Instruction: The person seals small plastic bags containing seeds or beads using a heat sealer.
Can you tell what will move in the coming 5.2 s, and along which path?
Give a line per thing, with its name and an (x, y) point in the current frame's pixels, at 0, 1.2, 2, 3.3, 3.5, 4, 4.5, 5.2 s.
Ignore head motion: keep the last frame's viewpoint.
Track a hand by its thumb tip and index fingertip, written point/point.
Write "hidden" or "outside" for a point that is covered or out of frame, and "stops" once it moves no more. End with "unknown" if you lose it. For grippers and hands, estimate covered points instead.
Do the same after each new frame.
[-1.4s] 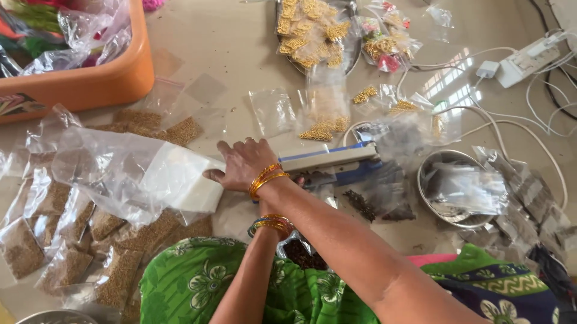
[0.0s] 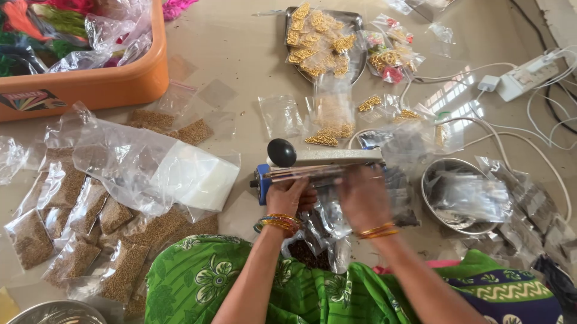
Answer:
small clear bag of dark seeds: hidden (321, 190) (324, 188) (317, 192) (316, 192) (304, 194) (320, 208) hidden
small clear bag of dark seeds: hidden hidden hidden hidden hidden (374, 202) (370, 201) (344, 203)
left hand: (305, 176)/(309, 184) (310, 180)/(308, 180) (309, 180)/(311, 188) (297, 175)/(305, 187) (289, 170)/(308, 185) (290, 166)/(303, 191) (297, 185)/(278, 171) (346, 207)/(340, 194)
right hand: (340, 179)/(348, 172) (333, 186)/(336, 187) (345, 155)/(346, 159) (272, 175)/(283, 134) (326, 195)/(330, 169) (306, 199)/(301, 173) (374, 191)/(381, 185) (353, 198)/(352, 190)

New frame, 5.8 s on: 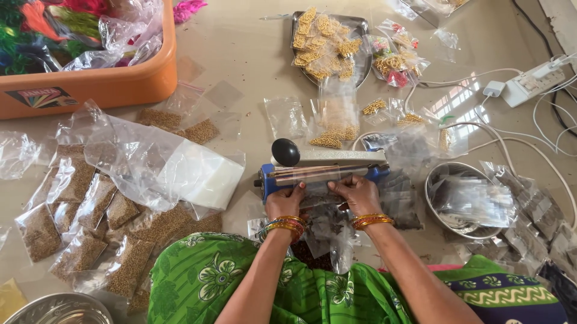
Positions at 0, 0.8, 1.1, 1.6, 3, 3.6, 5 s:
small clear bag of dark seeds: hidden hidden hidden hidden (392, 189) (387, 193) (325, 187)
left hand: (304, 182)/(302, 190) (298, 184)/(297, 184) (282, 178)/(300, 178) (286, 179)/(299, 178) (287, 186)/(270, 174) (317, 209)/(313, 207) (308, 185)/(309, 193)
right hand: (330, 184)/(337, 187) (230, 163)/(241, 137) (226, 164)/(242, 147) (221, 156)/(240, 137) (401, 200)/(406, 191) (397, 201)/(397, 199) (338, 175)/(339, 184)

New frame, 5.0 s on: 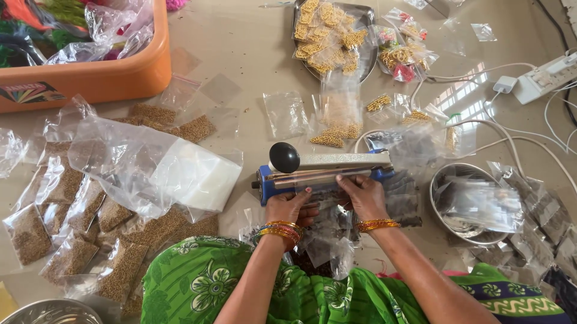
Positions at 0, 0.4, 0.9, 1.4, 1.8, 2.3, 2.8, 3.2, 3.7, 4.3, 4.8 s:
small clear bag of dark seeds: (325, 190) (329, 192) (334, 191) (329, 189) (333, 184) (308, 193) (307, 193) (313, 204) hidden hidden hidden
small clear bag of dark seeds: hidden hidden hidden hidden hidden hidden hidden (394, 195) (387, 196) (333, 200) (318, 193)
left hand: (308, 188)/(308, 196) (309, 188)/(309, 195) (305, 188)/(298, 186) (300, 183)/(301, 184) (299, 182)/(301, 179) (284, 170)/(303, 185) (293, 168)/(303, 186) (289, 184)/(293, 195) (322, 211)/(315, 203) (323, 192)/(321, 192) (303, 179)/(302, 187)
right hand: (339, 177)/(340, 186) (358, 173)/(359, 180) (221, 173)/(229, 140) (215, 165)/(236, 143) (235, 157)/(248, 131) (315, 197)/(325, 170) (314, 191)/(317, 169) (402, 199)/(406, 184) (399, 206)/(402, 200) (340, 187)/(345, 172) (333, 185)/(336, 188)

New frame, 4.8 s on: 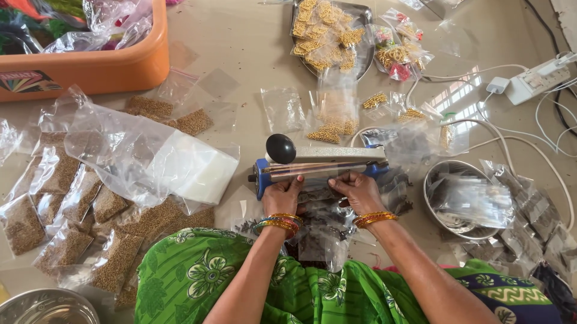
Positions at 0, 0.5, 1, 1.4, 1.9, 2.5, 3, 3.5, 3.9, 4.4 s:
small clear bag of dark seeds: (316, 188) (326, 188) (327, 183) (324, 180) (325, 183) (305, 188) (312, 189) (319, 203) hidden hidden
small clear bag of dark seeds: hidden hidden hidden hidden hidden hidden hidden (375, 197) (373, 195) (334, 193)
left hand: (301, 174)/(301, 183) (303, 179)/(305, 188) (289, 175)/(298, 181) (286, 175)/(294, 176) (293, 178)/(294, 169) (285, 166)/(301, 183) (299, 165)/(307, 183) (296, 189)/(281, 180) (331, 207)/(324, 195) (327, 193)/(328, 193)
right hand: (331, 181)/(334, 184) (350, 168)/(357, 171) (219, 165)/(231, 136) (222, 161)/(242, 148) (224, 154)/(240, 133) (310, 191)/(322, 164) (318, 183)/(325, 167) (385, 205)/(381, 182) (391, 199)/(390, 197) (339, 182)/(348, 169)

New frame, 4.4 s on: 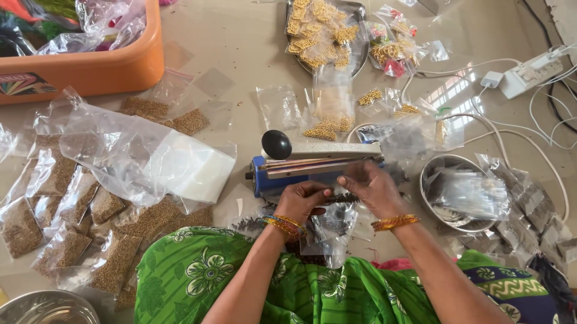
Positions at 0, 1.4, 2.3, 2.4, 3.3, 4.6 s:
blue heat sealer with black-knobbed lever: (317, 157) (326, 162) (328, 166) (328, 166) (320, 162) (320, 162)
small clear bag of dark seeds: (336, 192) (331, 181) (338, 180) (337, 181) (327, 193) (329, 211)
left hand: (329, 192)/(330, 191) (292, 173)/(300, 176) (293, 177)/(294, 172) (304, 181)/(300, 187) (303, 170)/(308, 183) (302, 179)/(303, 183)
right hand: (341, 180)/(350, 167) (226, 165)/(245, 148) (250, 168)/(258, 132) (277, 185)/(285, 137) (343, 180)/(348, 174) (389, 194)/(388, 188)

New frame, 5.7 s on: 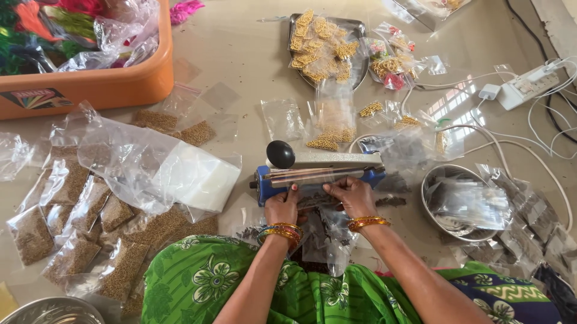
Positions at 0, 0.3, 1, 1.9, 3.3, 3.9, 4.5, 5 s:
small clear bag of dark seeds: (315, 194) (320, 191) (325, 186) hidden (328, 206) hidden hidden hidden
small clear bag of dark seeds: (390, 200) (390, 200) (390, 200) (390, 200) (383, 198) (336, 204) (312, 192) (321, 191)
left hand: (295, 183)/(300, 193) (304, 188)/(304, 196) (288, 184)/(295, 187) (296, 183)/(294, 181) (302, 192)/(288, 185) (343, 215)/(339, 200) (303, 182)/(295, 191) (307, 190)/(307, 198)
right hand: (325, 187)/(331, 190) (330, 177)/(336, 179) (230, 169)/(247, 160) (259, 188)/(271, 141) (387, 194)/(389, 168) (348, 209)/(350, 203) (322, 188)/(328, 189) (330, 174)/(336, 187)

